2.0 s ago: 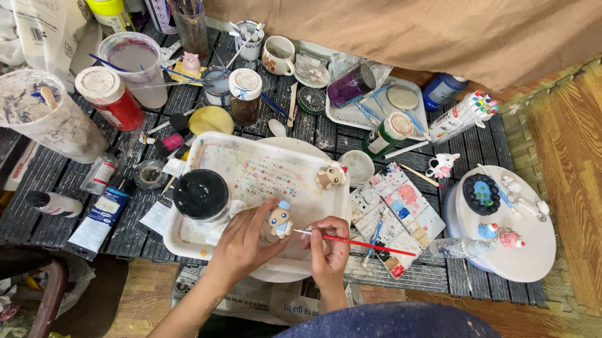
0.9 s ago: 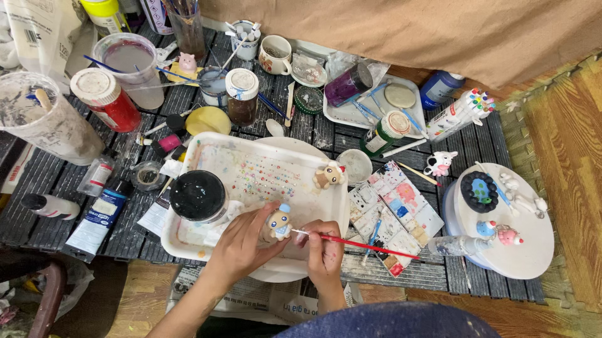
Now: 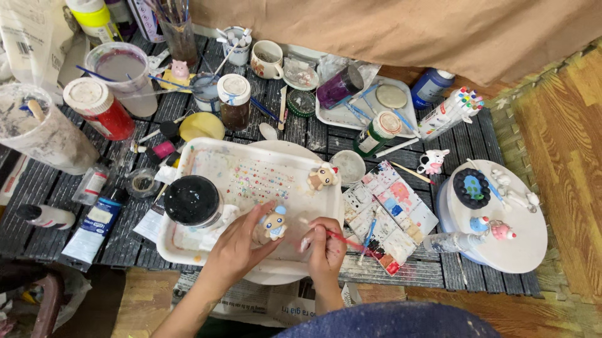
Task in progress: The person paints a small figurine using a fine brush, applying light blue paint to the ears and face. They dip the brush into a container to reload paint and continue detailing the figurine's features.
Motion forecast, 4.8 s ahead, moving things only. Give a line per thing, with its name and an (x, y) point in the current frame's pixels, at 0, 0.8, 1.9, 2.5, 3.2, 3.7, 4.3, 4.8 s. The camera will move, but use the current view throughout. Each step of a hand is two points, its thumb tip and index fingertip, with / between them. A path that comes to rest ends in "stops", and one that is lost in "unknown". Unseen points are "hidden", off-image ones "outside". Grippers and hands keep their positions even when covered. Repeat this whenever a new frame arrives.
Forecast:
red-handled paintbrush: (350, 243) (318, 260) (250, 78) (178, 77) (181, 84) stops
blue-handled paintbrush: (173, 84) (173, 84) hidden hidden hidden (182, 9) (203, 26) (249, 29)
left hand: (278, 238)/(257, 203) (281, 248)/(240, 201) (252, 236)/(245, 205) (256, 232)/(257, 210) (250, 223)/(254, 206) (262, 231)/(245, 202) (260, 231)/(240, 201) (264, 251)/(234, 206)
right hand: (320, 227)/(313, 225) (295, 232)/(301, 217) (224, 67)/(227, 70) (199, 71)/(183, 70) (168, 57)/(174, 52) (218, 21)/(219, 25) (236, 38)/(239, 42) (290, 46)/(293, 46)

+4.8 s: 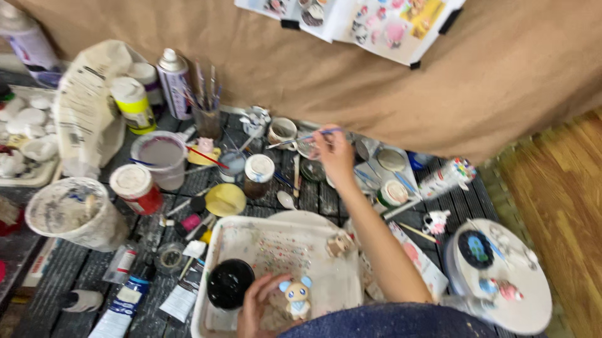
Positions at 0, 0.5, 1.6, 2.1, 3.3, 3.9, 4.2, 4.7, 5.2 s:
tan figurine with light blue ears: (297, 297) (268, 331) (316, 331) (359, 323) (351, 319) (351, 319) (352, 319) (354, 319) (355, 324)
blue-handled paintbrush: (303, 139) (346, 290) (400, 315) (488, 302) (478, 275) (477, 276) (477, 278) (496, 324) outside
left hand: (300, 326)/(270, 279) outside/(228, 319) outside/(301, 300) outside/(342, 301) outside/(334, 295) outside/(334, 296) outside/(336, 297) outside/(338, 299) outside/(340, 304)
right hand: (317, 132)/(319, 131) (351, 270)/(344, 273) (392, 319)/(398, 312) (459, 292)/(460, 290) (450, 268)/(451, 267) (449, 268)/(451, 268) (448, 269)/(450, 269) (458, 303)/(447, 304) (403, 324)/(400, 321)

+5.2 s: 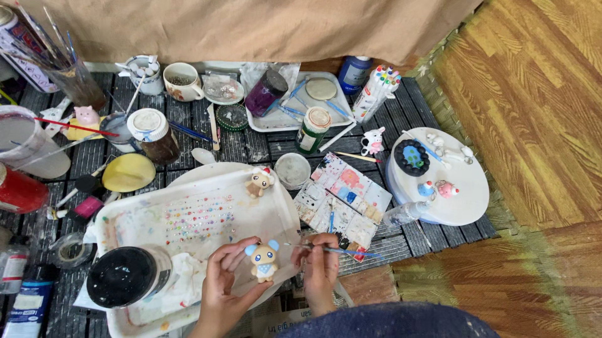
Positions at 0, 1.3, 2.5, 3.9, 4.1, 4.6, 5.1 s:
blue-handled paintbrush: (334, 251) (330, 266) (334, 263) (332, 263) (336, 259) (329, 260) (338, 259)
right hand: (317, 247)/(315, 245) (305, 258)/(305, 255) (307, 257)/(307, 253) (308, 256)/(309, 253) (304, 251)/(304, 247) (294, 251)/(295, 243) (302, 250)/(304, 244)

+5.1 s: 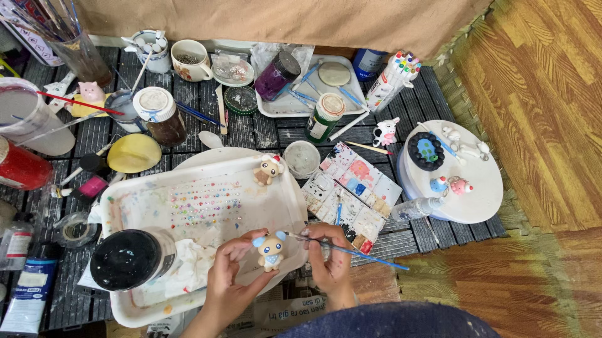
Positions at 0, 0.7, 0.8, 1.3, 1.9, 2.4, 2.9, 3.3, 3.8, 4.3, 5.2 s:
blue-handled paintbrush: (349, 252) (340, 254) (338, 253) (347, 254) (344, 235) (344, 232) (348, 226) (358, 218) (397, 180) (390, 172) (352, 218)
right hand: (312, 241)/(314, 235) (306, 243)/(307, 238) (305, 244)/(305, 239) (314, 243)/(316, 240) (317, 234)/(318, 229) (318, 232)/(318, 228) (321, 227)/(322, 222) (329, 218)/(330, 214) (380, 178)/(382, 179) (371, 175)/(374, 176) (347, 216)/(332, 220)

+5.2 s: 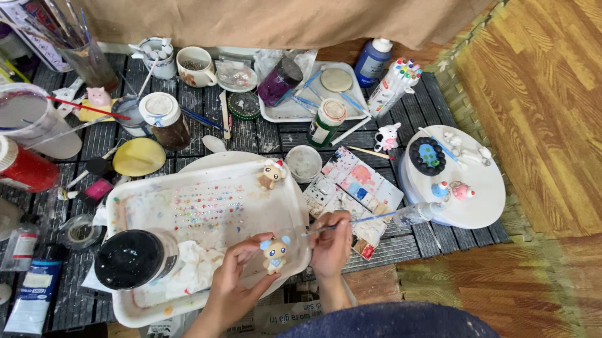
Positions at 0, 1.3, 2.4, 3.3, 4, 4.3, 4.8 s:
tan figurine with light blue ears: (275, 253) (274, 255) (271, 255) (239, 241) (248, 243) stops
blue-handled paintbrush: (352, 222) (335, 215) (337, 217) (314, 216) stops
left hand: (277, 276)/(260, 246) (276, 276)/(259, 246) (274, 278)/(256, 247) (223, 255)/(236, 229) (237, 258)/(239, 228) stops
right hand: (347, 219)/(332, 223) (324, 218)/(315, 225) (331, 218)/(319, 224) (294, 217)/(291, 216) (297, 220)/(297, 217) (295, 220)/(296, 217) (292, 219)/(292, 217)

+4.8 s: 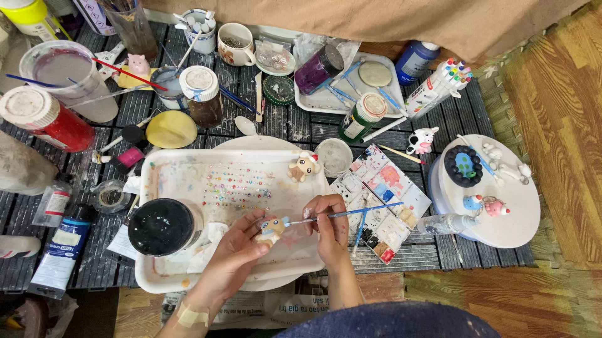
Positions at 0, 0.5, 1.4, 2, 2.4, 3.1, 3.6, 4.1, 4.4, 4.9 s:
tan figurine with light blue ears: (273, 230) (272, 230) (272, 231) (273, 231) (273, 231) (270, 229) (267, 222) (264, 222) stops
blue-handled paintbrush: (344, 213) (349, 214) (347, 218) (347, 210) (346, 209) (354, 208) (346, 219) (338, 230) stops
left hand: (265, 245)/(263, 213) (266, 245)/(264, 212) (267, 247)/(265, 213) (269, 247)/(265, 212) (268, 247)/(265, 212) (261, 240)/(264, 215) (244, 223)/(270, 219) (241, 221)/(270, 218) stops
right hand: (320, 212)/(320, 209) (326, 210)/(326, 209) (319, 214)/(320, 212) (322, 209)/(325, 205) (316, 210)/(320, 205) (329, 203)/(329, 202) (322, 214)/(322, 212) (308, 221)/(310, 217) (306, 219)/(307, 215) (312, 218)/(311, 213)

